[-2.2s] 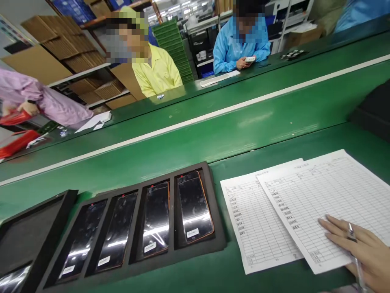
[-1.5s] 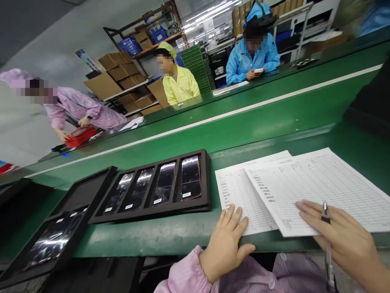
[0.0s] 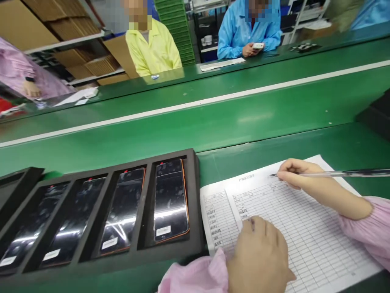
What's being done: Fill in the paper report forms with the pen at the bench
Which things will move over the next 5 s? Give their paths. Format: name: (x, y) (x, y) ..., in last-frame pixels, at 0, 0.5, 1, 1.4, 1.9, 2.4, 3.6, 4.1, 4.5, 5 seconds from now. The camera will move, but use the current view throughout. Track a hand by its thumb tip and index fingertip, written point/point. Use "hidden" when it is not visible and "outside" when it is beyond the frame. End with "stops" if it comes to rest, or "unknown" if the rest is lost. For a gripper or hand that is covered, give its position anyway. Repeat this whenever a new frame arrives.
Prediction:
clear ballpoint pen with black grip: (335, 174) (305, 180) (291, 183) (290, 183) (290, 184) (289, 184) (295, 178) (296, 180) (298, 182) (299, 185)
white printed report form: (302, 224) (298, 221) (291, 218) stops
left hand: (294, 271)/(271, 230) (292, 245)/(278, 219) (290, 235)/(280, 220) (287, 254)/(289, 229) (289, 237)/(281, 219) (286, 229)/(279, 219) (287, 221)/(276, 213) unknown
right hand: (273, 170)/(280, 178) (255, 179)/(268, 189) (254, 179)/(269, 191) (256, 179)/(269, 191) (256, 179)/(268, 191) (256, 180)/(270, 192) (253, 172)/(277, 184) unknown

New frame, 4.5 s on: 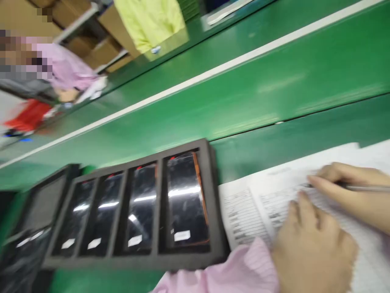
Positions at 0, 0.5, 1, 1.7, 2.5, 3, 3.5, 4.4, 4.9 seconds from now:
white printed report form: (341, 228) (341, 228) (341, 228) (341, 228) (341, 228) (341, 228) outside (383, 224) (383, 224)
white printed report form: (292, 224) (292, 224) (292, 224) (292, 224) (292, 224) (292, 224) (308, 230) (309, 216) (309, 216)
left hand: (357, 260)/(336, 227) (344, 276)/(319, 225) (342, 280)/(317, 225) (340, 283)/(315, 226) (340, 281)/(318, 227) (334, 281)/(316, 227) (347, 286)/(346, 221) outside outside

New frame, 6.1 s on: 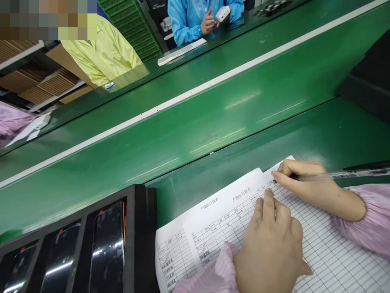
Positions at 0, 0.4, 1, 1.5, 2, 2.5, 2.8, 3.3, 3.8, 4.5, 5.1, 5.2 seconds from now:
clear ballpoint pen with black grip: (333, 175) (335, 173) (337, 172) (361, 163) (367, 163) (368, 163) (368, 163) (367, 165) (366, 165) (364, 165) (321, 179) (316, 200)
left hand: (310, 270)/(287, 217) (310, 268)/(287, 216) (310, 271)/(286, 218) (305, 272)/(284, 217) (309, 271)/(283, 219) (314, 271)/(284, 218) (314, 272)/(284, 219) (311, 270)/(284, 217) (313, 271)/(284, 218) (315, 270)/(285, 218) (302, 241)/(285, 217) (300, 238)/(284, 215)
right hand: (274, 170)/(297, 184) (277, 170)/(299, 182) (279, 171)/(300, 183) (291, 160)/(318, 173) (292, 161)/(320, 173) (297, 161)/(322, 173) (297, 162)/(322, 174) (299, 161)/(323, 174) (297, 161)/(322, 173) (297, 162)/(323, 174) (281, 179)/(285, 173) (263, 195)/(274, 192)

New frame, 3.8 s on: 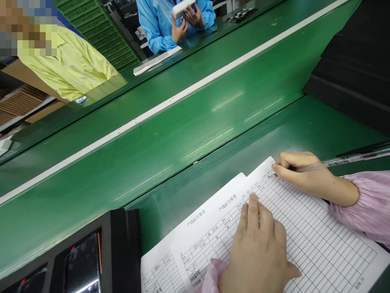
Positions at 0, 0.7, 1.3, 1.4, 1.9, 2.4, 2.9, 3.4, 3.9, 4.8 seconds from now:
clear ballpoint pen with black grip: (331, 163) (329, 163) (289, 187) (287, 209) (293, 191) (293, 190) (294, 188) (296, 186) stops
left hand: (302, 271)/(270, 222) (304, 271)/(271, 221) (287, 244)/(272, 220) (285, 242)/(270, 218) (285, 239)/(271, 219) (284, 239)/(270, 217) (286, 240)/(271, 220) (284, 234)/(271, 222) (281, 236)/(271, 221) (285, 237)/(272, 223)
right hand: (274, 164)/(296, 174) (273, 165)/(297, 174) (253, 192)/(262, 179) (238, 211)/(253, 201) (242, 188)/(268, 201) (242, 188)/(268, 201) (248, 187)/(270, 198) (249, 185)/(272, 197) (249, 185)/(271, 195) (249, 185)/(273, 195)

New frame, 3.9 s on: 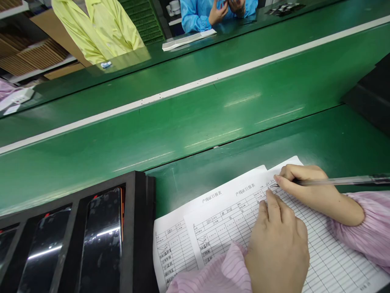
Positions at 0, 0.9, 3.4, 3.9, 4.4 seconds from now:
clear ballpoint pen with black grip: (332, 181) (332, 180) outside outside outside
white printed report form: (274, 241) (274, 241) (320, 291) outside (314, 286)
white printed report form: (226, 243) (226, 243) (206, 158) (106, 245) (150, 254)
right hand: (277, 174)/(299, 188) (277, 175)/(300, 187) outside unknown

